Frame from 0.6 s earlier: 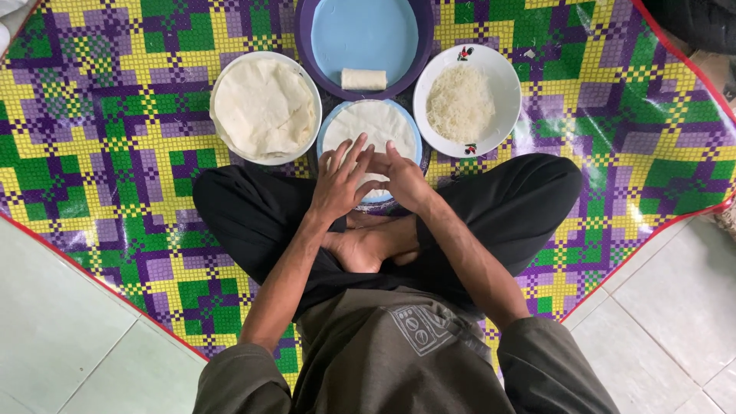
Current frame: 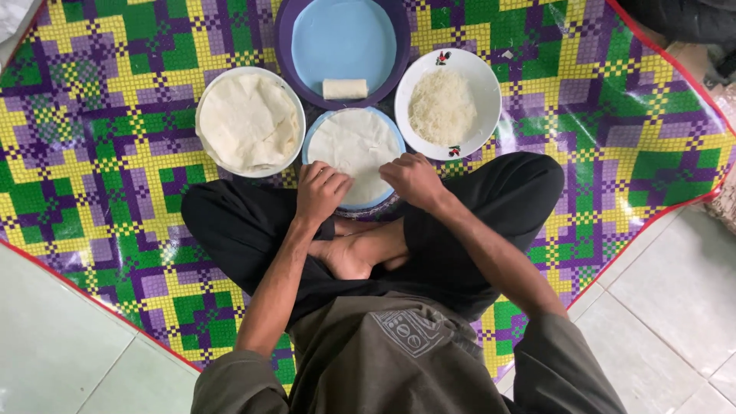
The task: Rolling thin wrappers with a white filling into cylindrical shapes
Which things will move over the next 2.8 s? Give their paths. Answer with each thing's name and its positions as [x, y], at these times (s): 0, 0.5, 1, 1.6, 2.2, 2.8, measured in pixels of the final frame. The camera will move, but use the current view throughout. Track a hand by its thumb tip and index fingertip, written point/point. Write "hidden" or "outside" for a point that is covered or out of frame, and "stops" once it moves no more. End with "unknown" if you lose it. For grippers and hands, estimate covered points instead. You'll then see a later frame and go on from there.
pinch of shredded white filling: hidden hidden [453, 122] [447, 126] [452, 126] [358, 175]
left hand: [354, 176]/[346, 182] [398, 162]/[397, 160] [440, 124]/[440, 117] [448, 112]/[444, 112] [365, 137]/[363, 135] [338, 175]/[338, 173]
right hand: [382, 172]/[380, 173] [444, 124]/[447, 117] [456, 111]/[453, 108] [451, 120]/[447, 115] [444, 125]/[443, 118] [359, 168]/[351, 163]

